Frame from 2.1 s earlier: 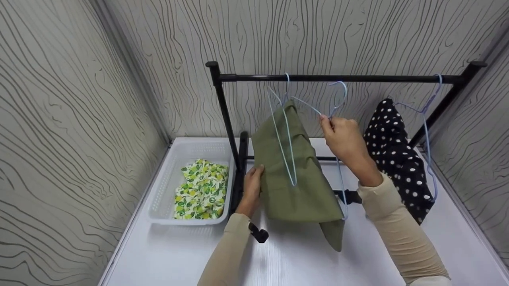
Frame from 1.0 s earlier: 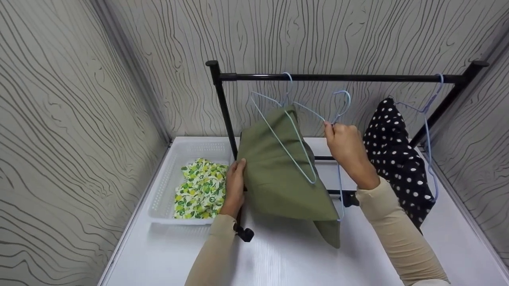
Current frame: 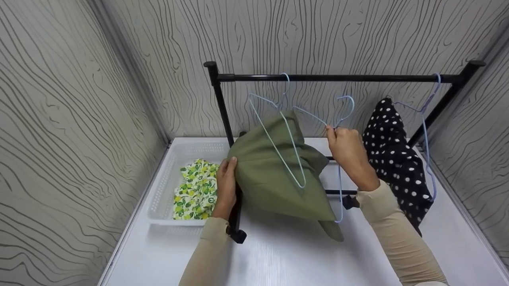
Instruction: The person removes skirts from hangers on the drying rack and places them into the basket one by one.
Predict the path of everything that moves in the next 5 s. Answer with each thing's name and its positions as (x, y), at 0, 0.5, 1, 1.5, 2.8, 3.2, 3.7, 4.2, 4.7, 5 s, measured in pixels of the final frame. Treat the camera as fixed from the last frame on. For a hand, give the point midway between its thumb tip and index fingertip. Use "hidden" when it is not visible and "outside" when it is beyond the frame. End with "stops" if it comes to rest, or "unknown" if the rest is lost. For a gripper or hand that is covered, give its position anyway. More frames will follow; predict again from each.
olive green skirt: (279, 171) (279, 171) (280, 171) (281, 171) (283, 172) (282, 173) (278, 173) (274, 174) (254, 185) (230, 180)
light blue wire hanger: (329, 145) (331, 147) (333, 148) (334, 149) (337, 151) (336, 152) (336, 152) (338, 152) (339, 155) (342, 154)
left hand: (243, 166) (238, 166) (234, 162) (231, 163) (230, 159) (224, 159) (219, 155) (215, 153) (209, 151) (204, 149)
right hand: (338, 143) (340, 145) (342, 145) (343, 146) (345, 149) (344, 150) (344, 150) (345, 150) (348, 150) (350, 150)

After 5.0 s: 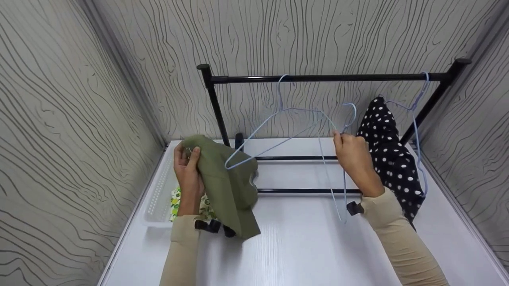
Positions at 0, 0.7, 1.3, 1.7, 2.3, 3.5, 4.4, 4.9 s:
olive green skirt: (227, 181) (215, 173) (210, 171) (205, 168) (199, 165) (187, 162) (168, 161) (168, 153)
light blue wire hanger: (336, 153) (334, 149) (333, 146) (332, 144) (331, 142) (327, 136) (324, 129) (320, 127)
left hand: (200, 151) (186, 144) (174, 140) (163, 138) (151, 133) (129, 130) (121, 123) (125, 112)
right hand: (344, 148) (338, 144) (337, 141) (335, 138) (334, 135) (327, 130) (324, 121) (320, 120)

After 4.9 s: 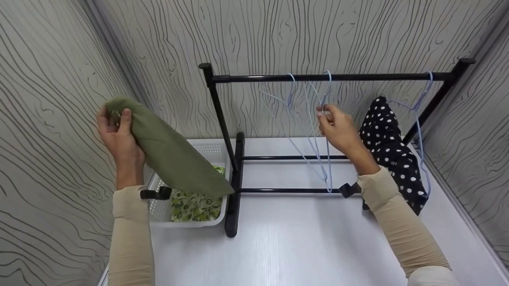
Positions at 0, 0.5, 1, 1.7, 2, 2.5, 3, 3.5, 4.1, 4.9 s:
olive green skirt: (169, 153) (166, 143) (181, 158) (193, 171) (202, 176) (210, 183) (213, 183) (211, 183) (204, 182) (200, 184)
light blue wire hanger: (322, 127) (321, 127) (320, 127) (322, 127) (321, 128) (316, 128) (314, 129) (316, 129) (314, 130) (309, 130)
left hand: (126, 111) (124, 106) (157, 122) (183, 143) (193, 151) (206, 165) (215, 171) (217, 176) (221, 186) (215, 198)
right hand: (322, 119) (321, 118) (321, 119) (321, 119) (320, 120) (317, 121) (315, 121) (315, 123) (316, 123) (312, 125)

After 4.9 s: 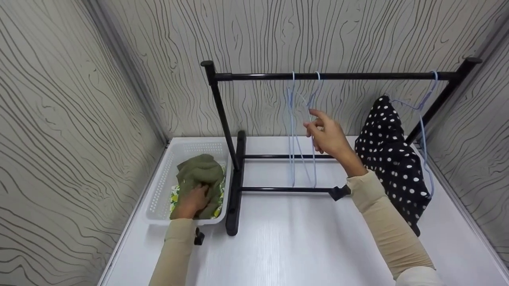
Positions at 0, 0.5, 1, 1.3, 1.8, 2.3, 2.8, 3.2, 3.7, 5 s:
black polka dot skirt: (390, 157) (390, 157) (390, 157) (390, 157) (390, 157) (390, 157) (390, 157) (390, 157) (390, 157) (379, 162)
darker blue notched hanger: (419, 130) (419, 130) (419, 130) (419, 130) (419, 130) (419, 130) (419, 130) (419, 130) (417, 126) (400, 131)
left hand: (216, 197) (216, 196) (215, 197) (215, 194) (217, 175) (223, 155) (228, 144) (232, 139) (233, 135) (234, 135)
right hand: (314, 124) (314, 124) (317, 127) (326, 128) (348, 128) (367, 125) (389, 120) (417, 116) (424, 115) (407, 120)

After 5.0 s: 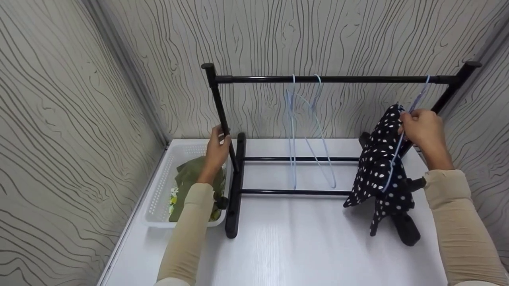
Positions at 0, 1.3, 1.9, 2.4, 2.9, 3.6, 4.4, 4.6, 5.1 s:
black polka dot skirt: (380, 165) (371, 161) (360, 158) (355, 157) (349, 159) (340, 160) (329, 166) (328, 166) (326, 169)
darker blue notched hanger: (402, 133) (393, 130) (387, 127) (382, 127) (376, 128) (367, 130) (352, 135) (351, 136) (350, 138)
left hand: (234, 137) (234, 137) (233, 138) (236, 147) (256, 160) (279, 171) (302, 182) stops
right hand: (407, 123) (403, 122) (396, 120) (390, 121) (383, 122) (371, 124) (356, 126) (354, 126) (353, 129)

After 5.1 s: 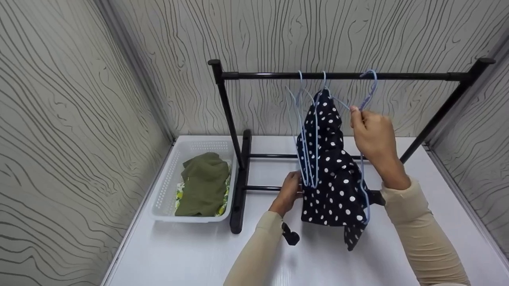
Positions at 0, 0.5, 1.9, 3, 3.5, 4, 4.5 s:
black polka dot skirt: (332, 167) (324, 171) (309, 174) stops
darker blue notched hanger: (357, 137) (356, 142) (353, 152) (354, 158) (357, 158) (357, 159) (362, 160)
left hand: (308, 179) (302, 174) (270, 166) (257, 164) (256, 164) (252, 164) (247, 164)
right hand: (360, 127) (362, 132) (358, 141) (361, 147) (363, 148) (363, 149) (368, 150)

